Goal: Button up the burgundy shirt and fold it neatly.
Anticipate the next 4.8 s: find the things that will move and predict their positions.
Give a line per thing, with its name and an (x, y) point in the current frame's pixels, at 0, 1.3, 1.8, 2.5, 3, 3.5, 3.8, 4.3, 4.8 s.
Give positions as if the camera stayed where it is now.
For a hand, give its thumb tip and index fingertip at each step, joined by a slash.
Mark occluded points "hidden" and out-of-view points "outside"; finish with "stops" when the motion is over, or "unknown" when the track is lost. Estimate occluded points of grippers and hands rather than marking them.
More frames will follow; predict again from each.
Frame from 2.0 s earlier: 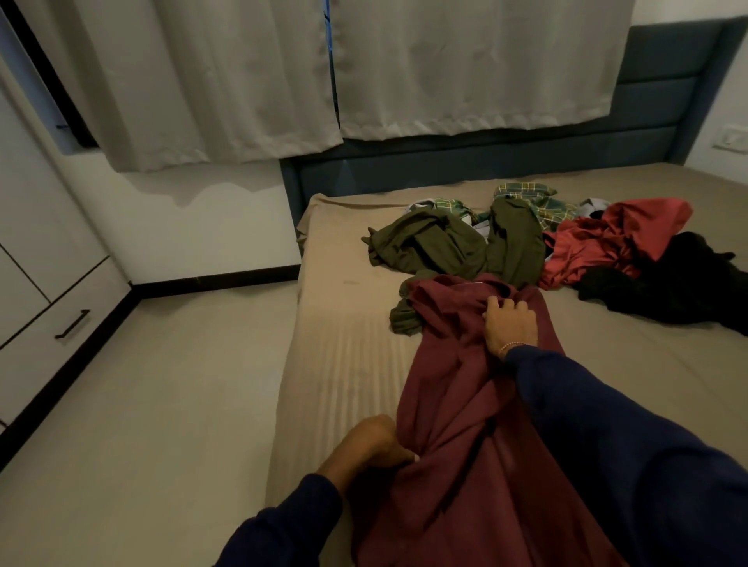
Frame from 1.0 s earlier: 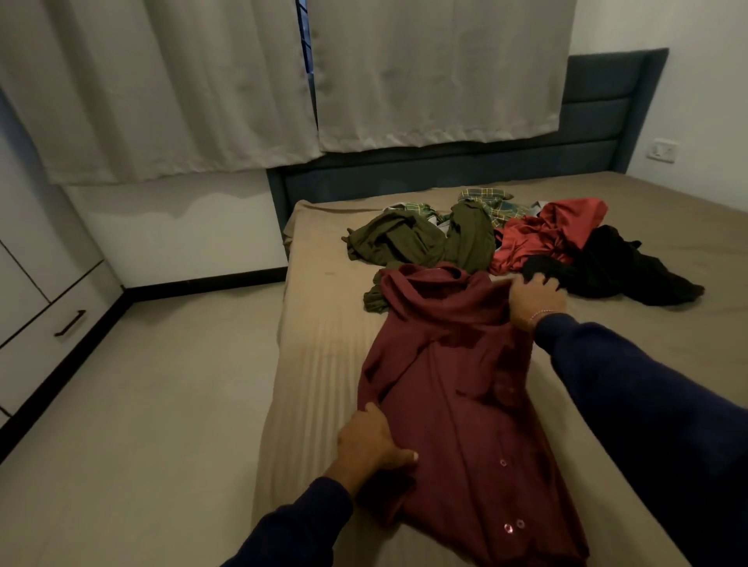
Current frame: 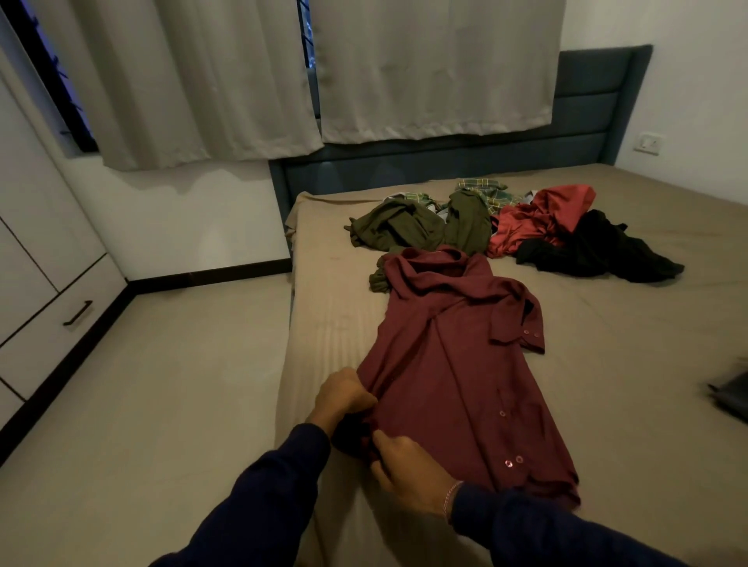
burgundy shirt: (456, 374) hidden hidden (428, 339) (434, 331) (457, 336) (448, 360) (458, 373) (462, 380)

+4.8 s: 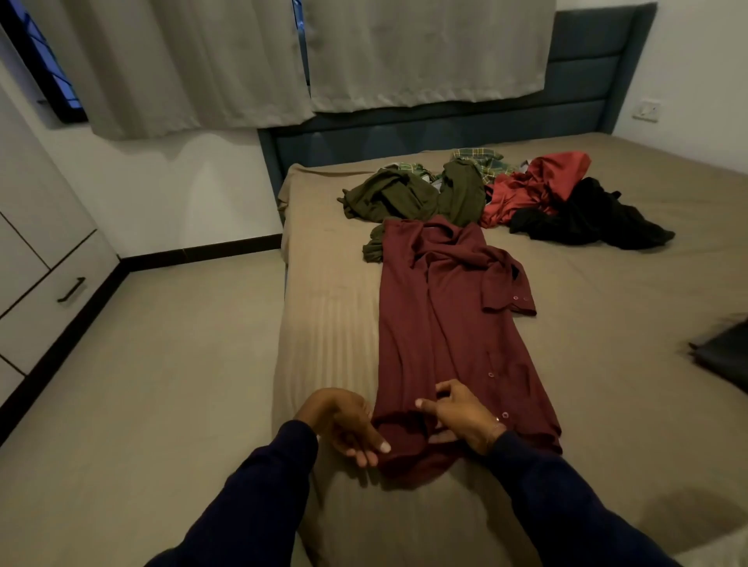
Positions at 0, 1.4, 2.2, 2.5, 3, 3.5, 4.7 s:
burgundy shirt: (453, 341) (461, 341) (455, 343) (455, 345) (455, 345) (450, 345) (446, 293)
left hand: (388, 449)/(380, 453) (390, 462)/(388, 464) (383, 487)/(384, 470) (384, 483)/(373, 477) (409, 410)/(404, 380) (417, 385)/(406, 371) (443, 256)/(431, 234)
right hand: (416, 401)/(429, 392) (460, 396)/(423, 388) (437, 431)/(402, 425) (423, 444)/(454, 429) (417, 409)/(414, 391) (431, 360)/(441, 365) (538, 242)/(547, 256)

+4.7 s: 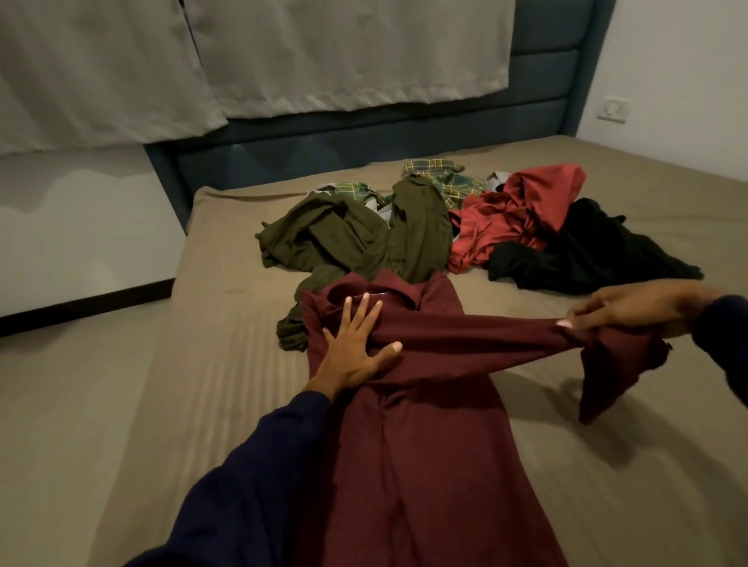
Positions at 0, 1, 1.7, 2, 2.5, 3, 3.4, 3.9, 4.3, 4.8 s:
burgundy shirt: (409, 415) (405, 444) outside outside outside outside outside outside outside outside
left hand: (400, 344)/(381, 299) (366, 381)/(367, 400) (332, 463)/(338, 429) outside outside outside outside outside outside outside
right hand: (561, 335)/(570, 345) (339, 504)/(376, 441) outside outside outside outside outside outside outside outside

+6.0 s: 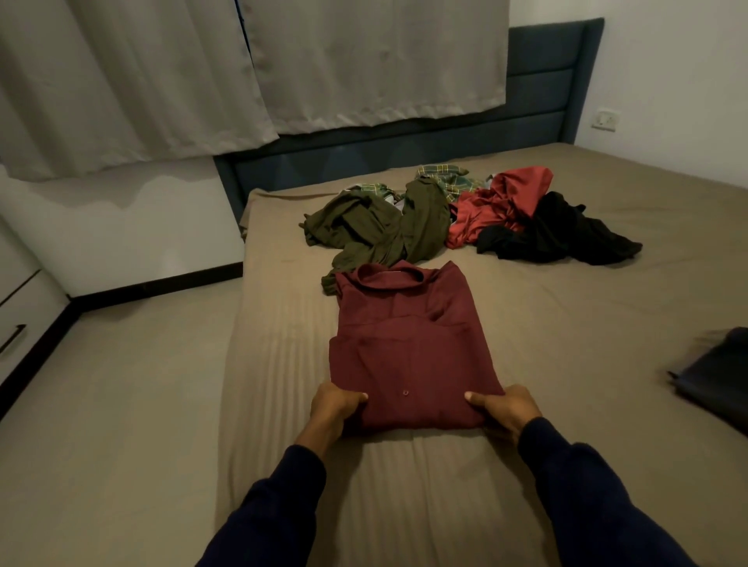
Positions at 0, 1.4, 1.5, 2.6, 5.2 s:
burgundy shirt: (409, 351) (417, 454) (417, 436) (412, 377) hidden
left hand: (366, 396)/(349, 390) (335, 493)/(331, 520) (339, 464)/(328, 493) (344, 337)/(356, 314) unknown
right hand: (463, 394)/(480, 395) (540, 499)/(533, 504) (531, 461)/(527, 472) (455, 321)/(447, 300) unknown

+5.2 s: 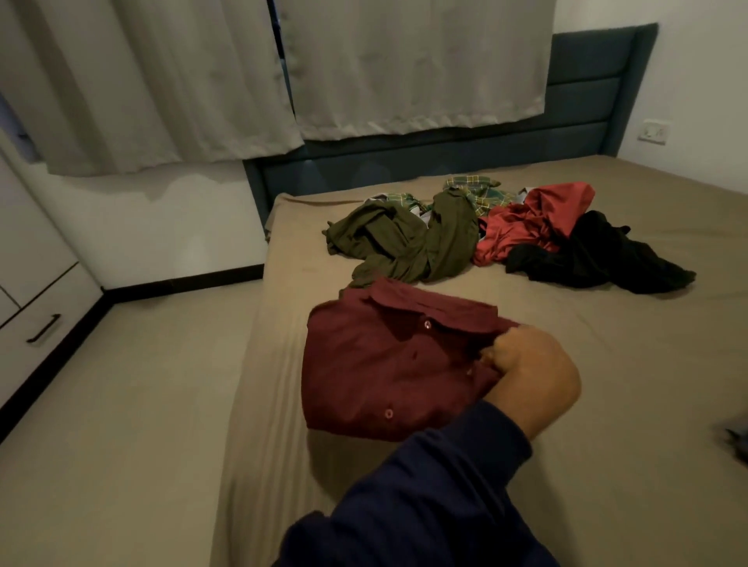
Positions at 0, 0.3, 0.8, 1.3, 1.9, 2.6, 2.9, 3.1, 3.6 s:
burgundy shirt: hidden (423, 440) (440, 453) (449, 438) (446, 439) (589, 415) outside outside outside

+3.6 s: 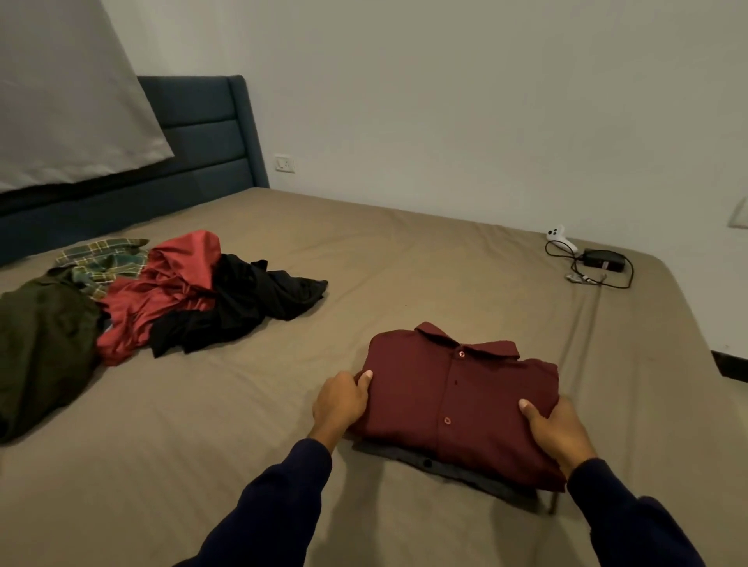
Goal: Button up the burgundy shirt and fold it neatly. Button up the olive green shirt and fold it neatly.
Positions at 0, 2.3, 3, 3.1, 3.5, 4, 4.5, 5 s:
burgundy shirt: (456, 403) (340, 447) stops
olive green shirt: (41, 348) (87, 515) (75, 528) outside outside outside (100, 543) outside
left hand: (366, 370)/(354, 394) outside outside outside outside unknown
right hand: (522, 400)/(542, 399) outside unknown

